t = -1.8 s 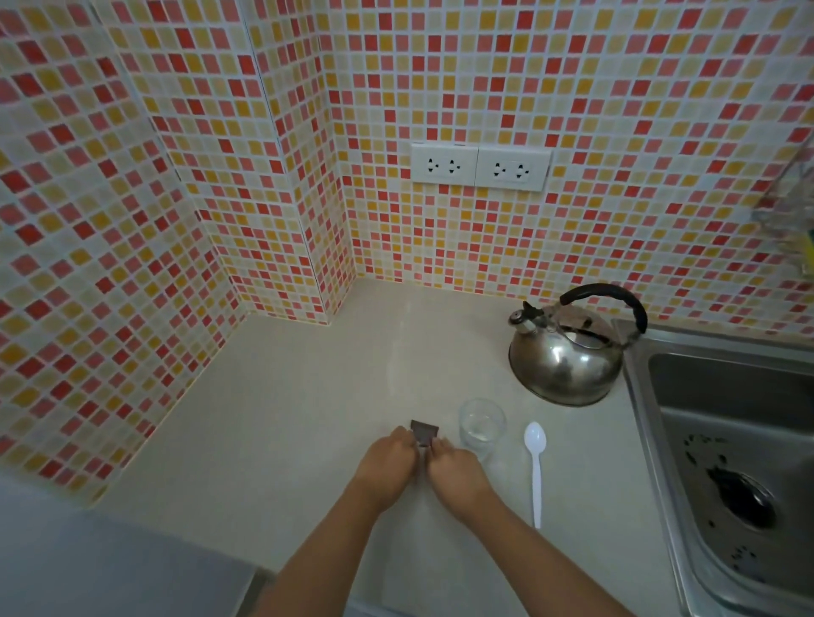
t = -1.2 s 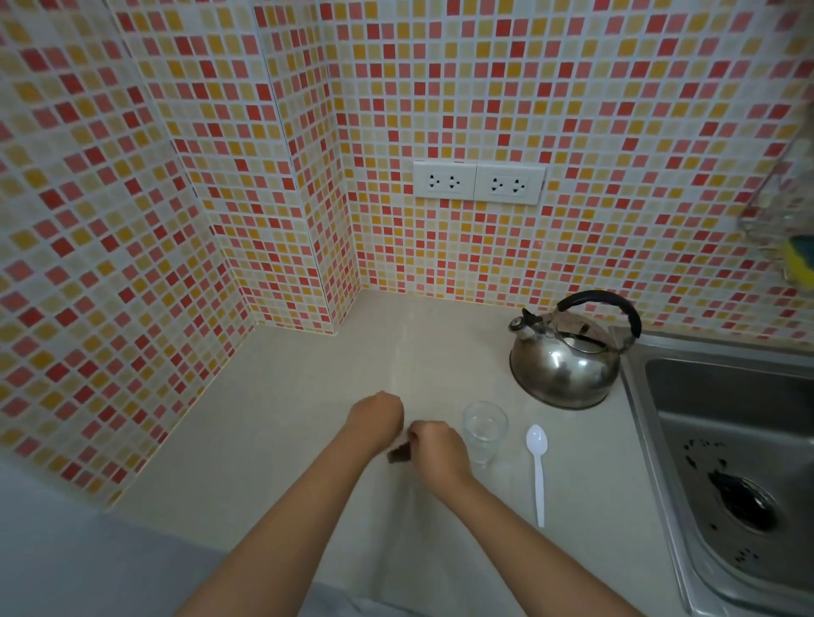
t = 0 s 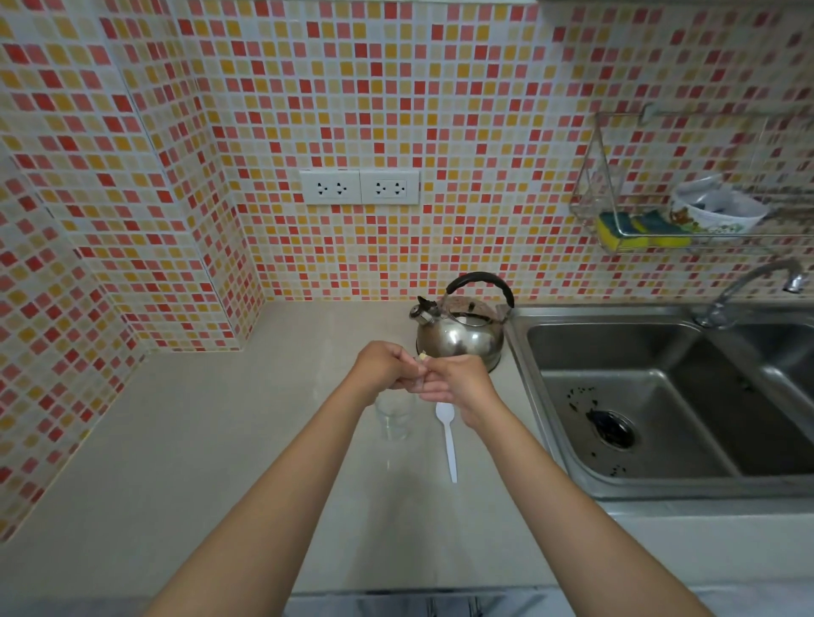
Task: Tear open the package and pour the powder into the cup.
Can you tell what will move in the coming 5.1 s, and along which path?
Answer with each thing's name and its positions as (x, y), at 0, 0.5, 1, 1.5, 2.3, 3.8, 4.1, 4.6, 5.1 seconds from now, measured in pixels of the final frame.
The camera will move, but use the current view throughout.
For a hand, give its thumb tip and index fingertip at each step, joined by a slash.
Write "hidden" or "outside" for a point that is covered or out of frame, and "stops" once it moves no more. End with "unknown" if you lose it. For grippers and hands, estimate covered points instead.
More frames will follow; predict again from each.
small clear packet of dark powder: (415, 374) (409, 377) (413, 373) (414, 373) hidden (384, 374) (380, 379) (381, 379) (383, 386)
white plastic spoon: (449, 438) (449, 438) (449, 438) (449, 438) (449, 438) (449, 438) (441, 412) (413, 368) (414, 379)
left hand: (424, 371)/(417, 372) (424, 373)/(417, 374) (427, 367)/(421, 369) (422, 367)/(416, 370) (410, 377)/(409, 382) (400, 390)/(393, 356) (395, 395)/(391, 360) stops
right hand: (421, 361)/(416, 370) (418, 361)/(409, 371) (422, 356)/(409, 366) (420, 357)/(409, 365) (416, 369)/(419, 378) (444, 423)/(461, 428) (454, 433)/(460, 436) (442, 401)/(435, 393) (439, 406)/(431, 398)

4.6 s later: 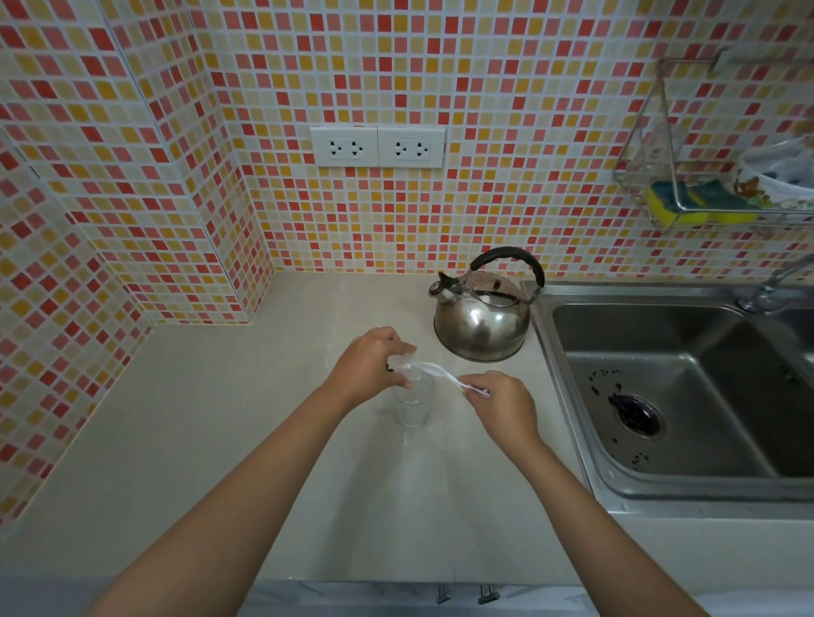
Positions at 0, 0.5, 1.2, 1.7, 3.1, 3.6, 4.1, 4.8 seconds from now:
small clear packet of dark powder: (399, 364) (402, 372) (407, 388) hidden hidden hidden hidden (416, 345)
white plastic spoon: (453, 379) (452, 386) (458, 391) (455, 395) (459, 390) (479, 431) (473, 434) (472, 432)
left hand: (412, 382)/(413, 344) (409, 387)/(413, 350) (391, 374)/(402, 371) (407, 380)/(414, 374) (404, 369)/(417, 356) (395, 368)/(408, 357) (393, 366)/(406, 353) (412, 346)/(407, 339)
right hand: (465, 390)/(457, 381) (462, 396)/(453, 386) (469, 396)/(458, 386) (475, 397)/(453, 383) (477, 396)/(472, 397) (476, 433)/(485, 442) (476, 426)/(477, 437) (432, 341)/(429, 346)

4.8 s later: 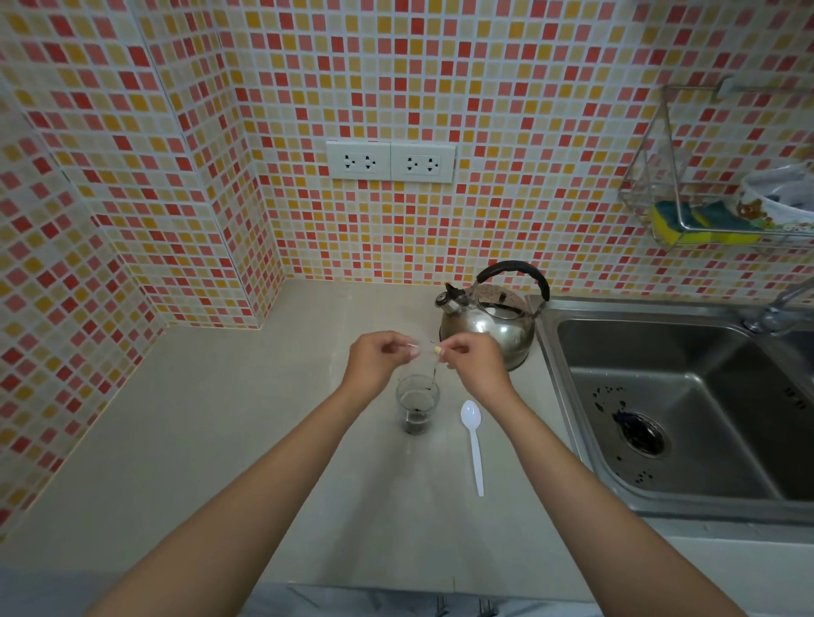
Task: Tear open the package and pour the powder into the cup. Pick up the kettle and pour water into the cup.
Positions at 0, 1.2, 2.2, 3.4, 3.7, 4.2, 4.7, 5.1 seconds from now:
small clear packet of dark powder: (422, 352) (429, 358) (352, 408) (350, 426) stops
left hand: (418, 354)/(413, 346) (427, 352)/(427, 356) (341, 404)/(339, 397) (335, 433)/(339, 419) (341, 401)/(343, 391) (441, 293)/(437, 274) (449, 294)/(448, 293) (451, 288)/(450, 284)
right hand: (438, 349)/(435, 354) (440, 349)/(435, 356) (375, 419)/(371, 415) (374, 435)/(373, 413) (352, 425)/(360, 412) (494, 299)/(513, 266) (499, 281)/(489, 260) (497, 279)/(491, 263)

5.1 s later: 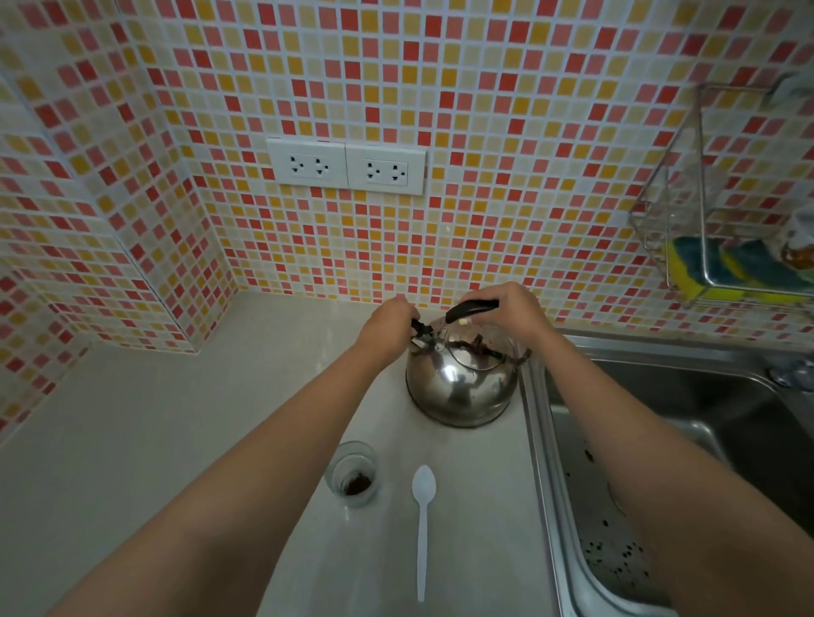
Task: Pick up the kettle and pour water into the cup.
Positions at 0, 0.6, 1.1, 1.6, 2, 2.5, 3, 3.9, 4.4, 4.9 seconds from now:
steel kettle with black handle: (463, 370) (479, 399) (470, 487) (459, 505) (464, 505) (463, 503) (465, 502) (471, 501) stops
left hand: (410, 328)/(412, 320) (402, 344)/(407, 319) (372, 425)/(383, 397) (355, 443)/(368, 418) (357, 449)/(369, 424) (351, 448)/(364, 424) (349, 449)/(357, 434) (349, 449)/(361, 438) (351, 452)/(366, 435) (350, 451)/(366, 430)
right hand: (467, 322)/(462, 300) (459, 330)/(447, 303) (429, 409)/(413, 382) (403, 428)/(388, 404) (397, 432)/(384, 410) (384, 430)/(375, 409) (383, 429)/(376, 408) (384, 428)/(378, 408) stops

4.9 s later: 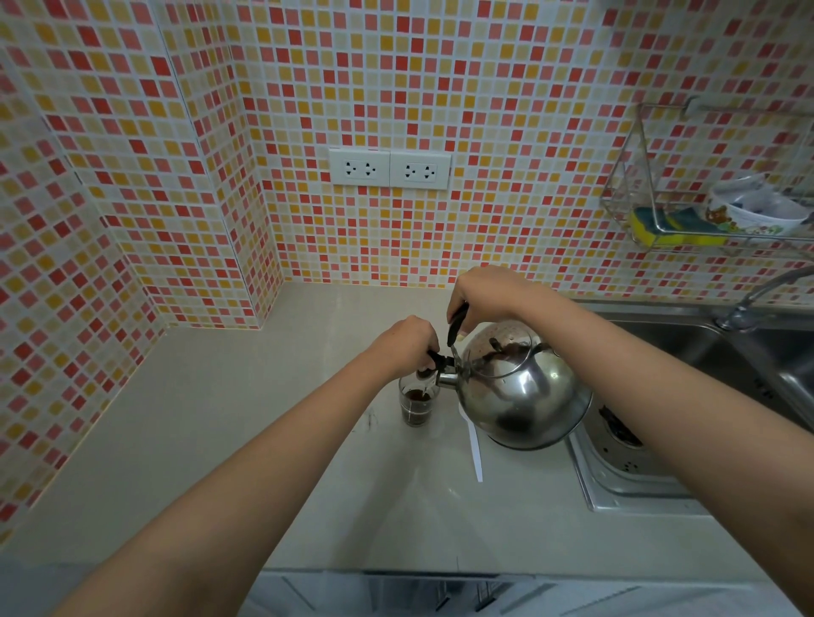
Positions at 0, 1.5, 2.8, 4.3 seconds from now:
steel kettle with black handle: (521, 383) (514, 370) (485, 321) (480, 324)
left hand: (427, 359)/(433, 349) (434, 342)/(438, 329) (442, 293)/(440, 287) (426, 421)/(415, 377)
right hand: (460, 332)/(451, 323) (486, 313)/(473, 303) (495, 281)/(483, 269) (476, 458)/(484, 463)

